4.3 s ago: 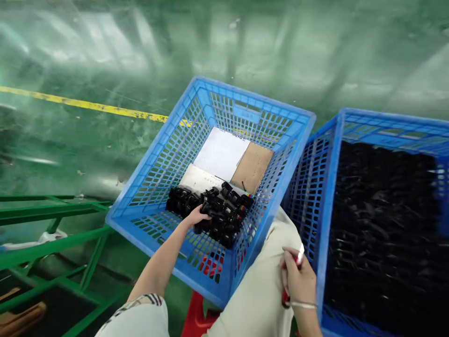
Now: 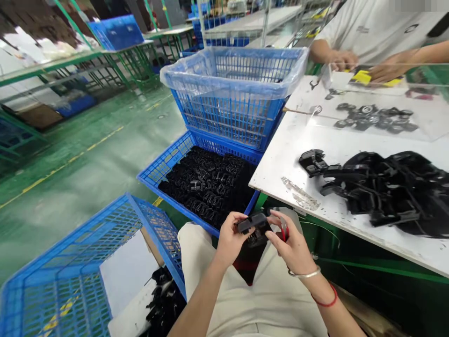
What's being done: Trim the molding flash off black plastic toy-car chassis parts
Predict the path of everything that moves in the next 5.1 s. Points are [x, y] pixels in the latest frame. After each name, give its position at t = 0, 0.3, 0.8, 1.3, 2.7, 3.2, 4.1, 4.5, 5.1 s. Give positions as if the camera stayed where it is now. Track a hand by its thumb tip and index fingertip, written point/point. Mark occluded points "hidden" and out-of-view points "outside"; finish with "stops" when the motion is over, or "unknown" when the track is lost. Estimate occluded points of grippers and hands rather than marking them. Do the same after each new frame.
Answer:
red-handled trimming knife: [284, 234] [295, 244] [317, 222] [315, 211] [312, 214] stops
black plastic toy-car chassis: [254, 227] [270, 224] [290, 221] [293, 209] [290, 204] stops
left hand: [254, 226]/[246, 220] [263, 225]/[254, 215] [307, 236]/[301, 218] [311, 224]/[303, 203] [300, 216]/[298, 201] [300, 216]/[298, 201] [300, 217]/[300, 201] [299, 216]/[300, 201] [302, 219]/[300, 202]
right hand: [267, 231]/[269, 214] [277, 229]/[276, 221] [296, 225]/[291, 216] [305, 210]/[298, 208] [306, 214]/[307, 222] [306, 213]/[306, 221] [305, 214]/[307, 221] [303, 215]/[306, 223] [309, 213]/[306, 219]

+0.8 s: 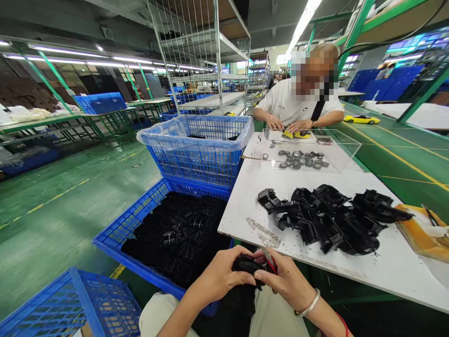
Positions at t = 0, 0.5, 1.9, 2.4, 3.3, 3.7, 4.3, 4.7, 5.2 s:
red-handled trimming knife: [271, 262] [268, 251] [271, 253] [271, 252] [271, 252] [269, 253] [271, 252] [268, 253] [272, 256]
black plastic toy-car chassis: [249, 267] [252, 252] [252, 247] stops
left hand: [261, 282]/[258, 261] [266, 266]/[260, 244] [260, 258]/[258, 241] stops
right hand: [253, 271]/[252, 260] [259, 252]/[257, 249] [265, 255]/[271, 262] [265, 254]/[270, 261] [265, 255]/[271, 262] [264, 255]/[272, 264] [267, 253]/[269, 259] [265, 254]/[266, 259] [272, 258]/[272, 266]

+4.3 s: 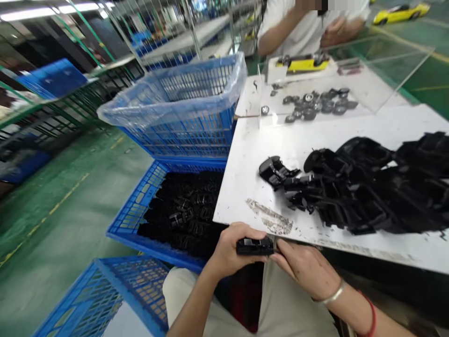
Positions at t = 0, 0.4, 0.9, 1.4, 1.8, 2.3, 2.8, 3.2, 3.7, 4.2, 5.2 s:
red-handled trimming knife: [279, 248] [276, 249] [282, 253] [284, 253] [281, 250] [285, 273] [276, 262] [286, 254] [273, 244] [271, 244] [269, 245]
black plastic toy-car chassis: [255, 246] [253, 247] [254, 247] [256, 247] [254, 246] [255, 259] [254, 271] [250, 243] [249, 237] stops
left hand: [269, 263]/[263, 238] [266, 263]/[260, 238] [268, 263]/[263, 239] [269, 263]/[265, 240] [267, 261]/[263, 238] [264, 265]/[255, 242] [270, 304]/[261, 242] [262, 261]/[256, 234] [258, 253]/[255, 230] stops
right hand: [274, 254]/[278, 254] [271, 255]/[273, 254] [282, 258]/[282, 264] [286, 260]/[292, 264] [284, 253]/[288, 259] [269, 264]/[266, 251] [262, 271]/[255, 256] [288, 259]/[282, 258] [284, 249]/[275, 247] [284, 248]/[274, 246] [279, 249]/[272, 252]

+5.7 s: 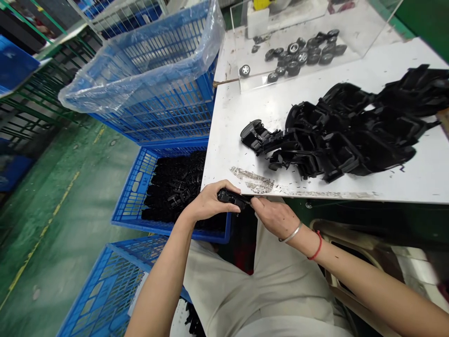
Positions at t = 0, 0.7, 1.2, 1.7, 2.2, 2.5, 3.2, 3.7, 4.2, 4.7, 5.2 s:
red-handled trimming knife: [253, 204] [258, 208] [254, 204] [253, 205] [281, 221] [289, 213] [288, 219] [273, 209] [273, 207] [268, 203] [266, 202]
black plastic toy-car chassis: [232, 198] [232, 198] [231, 198] [232, 199] [195, 176] [217, 148] stops
black plastic toy-car chassis: [255, 137] [255, 137] [255, 137] [255, 137] [255, 137] [255, 137] [231, 125] [240, 213] [241, 204] stops
left hand: [241, 209]/[238, 193] [240, 210]/[238, 193] [239, 210]/[237, 193] [240, 210]/[238, 193] [205, 185]/[197, 167] [226, 164]/[221, 150] [223, 119]/[220, 100] [232, 217]/[233, 200] [255, 215]/[245, 196] [255, 212]/[249, 194] [254, 213]/[248, 195]
right hand: [259, 205]/[256, 209] [258, 210]/[260, 215] [255, 208]/[258, 212] [251, 208]/[257, 213] [281, 224]/[282, 229] [288, 215]/[286, 220] [285, 220]/[284, 225] [261, 214]/[260, 204] [273, 208]/[272, 212] [261, 209]/[271, 213] [260, 208]/[268, 211]

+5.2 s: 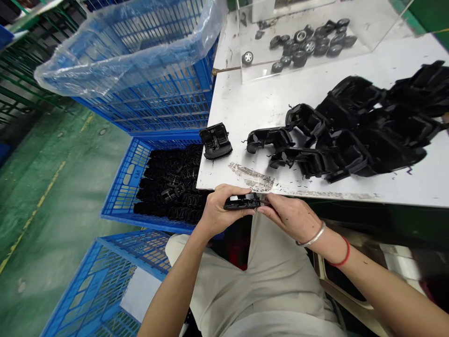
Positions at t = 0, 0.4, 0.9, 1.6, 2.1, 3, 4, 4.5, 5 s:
red-handled trimming knife: [267, 201] [265, 201] [265, 201] [262, 202] [269, 205] [263, 207] [270, 208] [276, 230] [276, 204]
black plastic toy-car chassis: [242, 201] [242, 202] [242, 203] [241, 202] [240, 205] [241, 202] [241, 205] [243, 226] [240, 216]
left hand: [254, 213]/[248, 193] [254, 212]/[248, 193] [255, 213]/[249, 194] [254, 214]/[248, 195] [252, 216]/[248, 197] [253, 214]/[248, 195] [252, 217]/[248, 198] [248, 248]/[242, 210] [254, 234]/[249, 198]
right hand: [260, 209]/[268, 211] [259, 208]/[268, 209] [259, 208]/[267, 209] [256, 208]/[264, 211] [267, 211]/[276, 219] [261, 212]/[267, 220] [266, 213]/[275, 218] [251, 211]/[251, 205] [264, 209]/[265, 208]

